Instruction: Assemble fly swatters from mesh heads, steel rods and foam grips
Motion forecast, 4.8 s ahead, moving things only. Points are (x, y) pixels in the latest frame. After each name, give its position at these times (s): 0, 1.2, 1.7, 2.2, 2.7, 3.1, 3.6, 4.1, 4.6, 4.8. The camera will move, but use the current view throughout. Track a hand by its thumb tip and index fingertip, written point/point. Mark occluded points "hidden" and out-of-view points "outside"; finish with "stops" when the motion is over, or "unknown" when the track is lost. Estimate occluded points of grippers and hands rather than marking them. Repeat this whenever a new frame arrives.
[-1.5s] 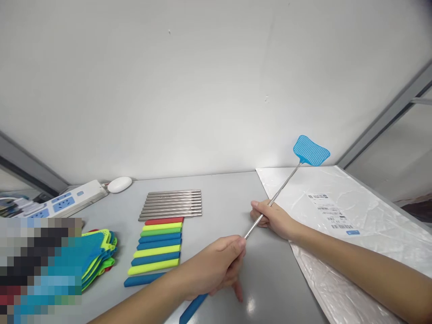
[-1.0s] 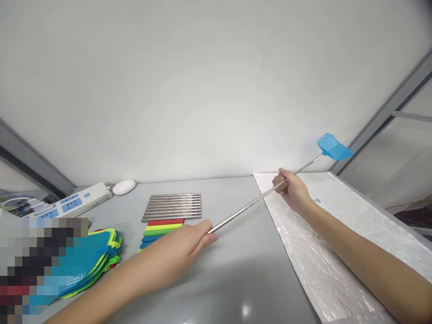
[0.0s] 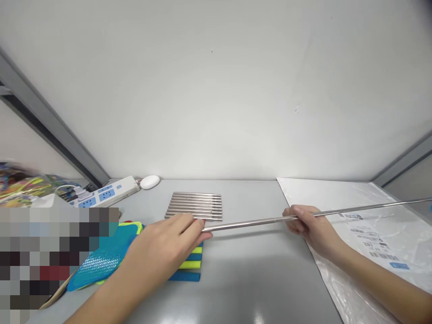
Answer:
blue telescopic fly swatter: (277, 220) (269, 217) (220, 205) (218, 201) (239, 203) (250, 208) (264, 214) (281, 213) (282, 213) (284, 215)
left hand: (206, 235)/(195, 237) (178, 217)/(160, 221) unknown
right hand: (292, 206)/(307, 229) (289, 208)/(310, 229) (293, 199)/(311, 220) (303, 192)/(318, 212) (306, 192)/(320, 207) (301, 194)/(314, 211) (299, 199)/(309, 218) (294, 198)/(305, 221) (298, 198)/(311, 220) (293, 201)/(307, 225)

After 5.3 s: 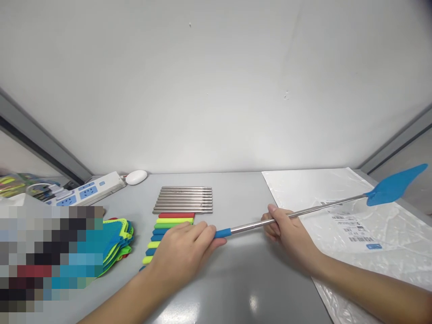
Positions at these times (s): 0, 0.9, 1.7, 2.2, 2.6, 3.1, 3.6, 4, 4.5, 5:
blue telescopic fly swatter: (294, 215) (268, 221) (241, 211) (225, 198) (232, 198) (248, 209) (260, 229) (253, 221) (287, 224) (273, 239)
left hand: (221, 239)/(206, 244) (193, 234)/(174, 244) (151, 205)/(133, 227) (133, 199)/(120, 220) (141, 201)/(129, 225) (170, 213)/(158, 239) (217, 242)/(211, 256) (231, 274)/(246, 246) (336, 322)/(293, 265) (284, 319)/(286, 283)
right hand: (269, 205)/(282, 231) (274, 206)/(289, 231) (278, 201)/(281, 224) (307, 186)/(288, 193) (300, 186)/(300, 206) (290, 198)/(293, 223) (275, 222)/(281, 251) (266, 200)/(277, 215) (274, 189)/(280, 206) (264, 205)/(263, 204)

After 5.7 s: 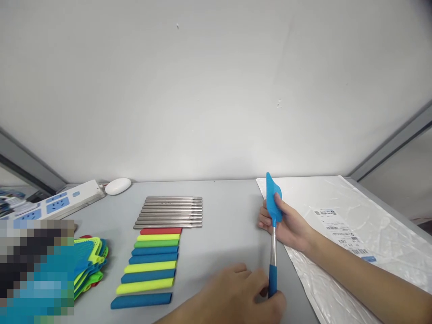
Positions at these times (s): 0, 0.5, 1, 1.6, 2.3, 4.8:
blue telescopic fly swatter: (273, 248) (264, 242) (253, 227) (257, 243) (258, 233) (254, 222)
blue foam grip: (142, 301) (142, 301) (142, 301) (142, 301) (142, 301) (143, 311)
left hand: (281, 318)/(276, 299) (271, 300)/(275, 285) (249, 276)/(255, 269) outside/(261, 284) (283, 306)/(261, 267) outside/(136, 321)
right hand: (274, 193)/(273, 207) (263, 206)/(260, 200) (263, 209)/(256, 192) (257, 212)/(269, 183) (254, 219)/(252, 195) (282, 300)/(270, 287)

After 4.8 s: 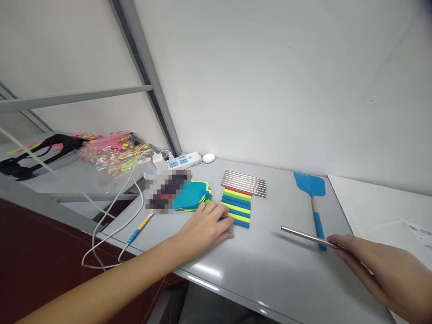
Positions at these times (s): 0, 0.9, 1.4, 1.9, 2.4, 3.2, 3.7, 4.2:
telescopic steel rod: (317, 240) (313, 233) (311, 229) (315, 220) (307, 219) (304, 227) (284, 229) (276, 203)
blue foam grip: (235, 221) (239, 234) (279, 222) (270, 209) (278, 212) (280, 222) (270, 228) hidden
left hand: (232, 234)/(232, 224) (234, 243)/(237, 234) (284, 224)/(285, 226) (276, 212)/(281, 206) (273, 218)/(288, 210) (272, 219)/(275, 189) (255, 216)/(277, 205) (270, 201)/(269, 208)

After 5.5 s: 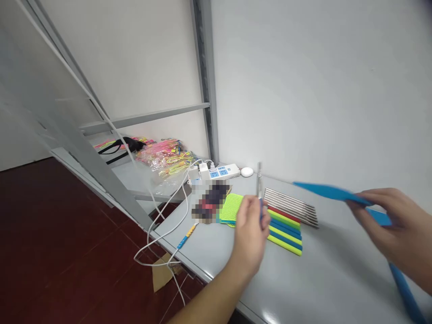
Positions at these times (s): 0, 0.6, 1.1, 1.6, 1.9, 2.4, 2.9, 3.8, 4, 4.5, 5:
telescopic steel rod: (261, 186) (377, 254) (367, 249) (371, 249) (371, 248) (372, 251) (376, 256) (373, 256) (388, 265) (385, 272) (385, 261)
blue foam grip: (261, 212) (310, 246) (352, 275) (352, 273) (353, 270) (353, 271) (354, 273) (363, 267) (365, 273) hidden hidden
blue mesh swatter head: (334, 193) (389, 215) (392, 217) (399, 218) (407, 219) (416, 223) (423, 229) (419, 224) outside outside outside
left hand: (259, 198)/(266, 207) (369, 257)/(365, 265) (371, 253)/(363, 264) (367, 253)/(362, 260) (369, 250)/(366, 262) (372, 251)/(379, 269) (372, 254)/(391, 282) (396, 275)/(370, 274) (401, 286)/(374, 282) (384, 272)/(381, 280) (394, 265)/(384, 265)
right hand: (354, 208)/(351, 203) (398, 230)/(396, 236) (400, 228)/(397, 236) (402, 232)/(400, 237) (405, 232)/(416, 249) (412, 236)/(428, 254) (414, 238)/(427, 257) outside/(404, 250) (415, 250)/(404, 256) (399, 258)/(398, 268) (399, 249)/(395, 261)

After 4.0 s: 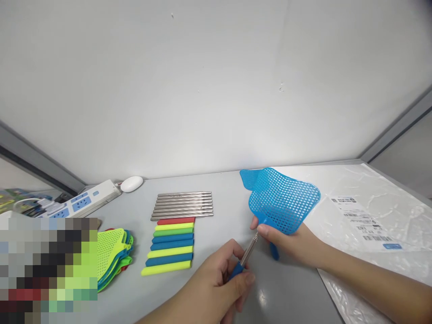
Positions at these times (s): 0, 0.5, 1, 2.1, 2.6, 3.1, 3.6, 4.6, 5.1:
telescopic steel rod: (248, 250) (247, 261) (246, 247) (257, 238) (260, 227) (272, 224) (273, 204) (290, 217) (280, 191)
blue foam grip: (235, 273) hidden hidden hidden hidden hidden (192, 318) outside hidden
blue mesh swatter head: (282, 201) (276, 211) (276, 202) (305, 178) (312, 161) (334, 161) (341, 127) (392, 121) outside
left hand: (256, 271)/(245, 271) (246, 262)/(252, 261) (246, 255)/(252, 244) (244, 257)/(252, 247) (241, 252)/(249, 248) (246, 254)/(251, 274) (243, 245)/(245, 267) (244, 261)/(231, 295) (155, 255)/(169, 238)
right hand: (258, 227)/(258, 230) (250, 243)/(254, 250) (251, 229)/(255, 238) (258, 228)/(261, 236) (270, 200)/(266, 213) (256, 239)/(259, 240) (288, 176)/(285, 184) (287, 206)/(281, 221) (348, 145)/(344, 158)

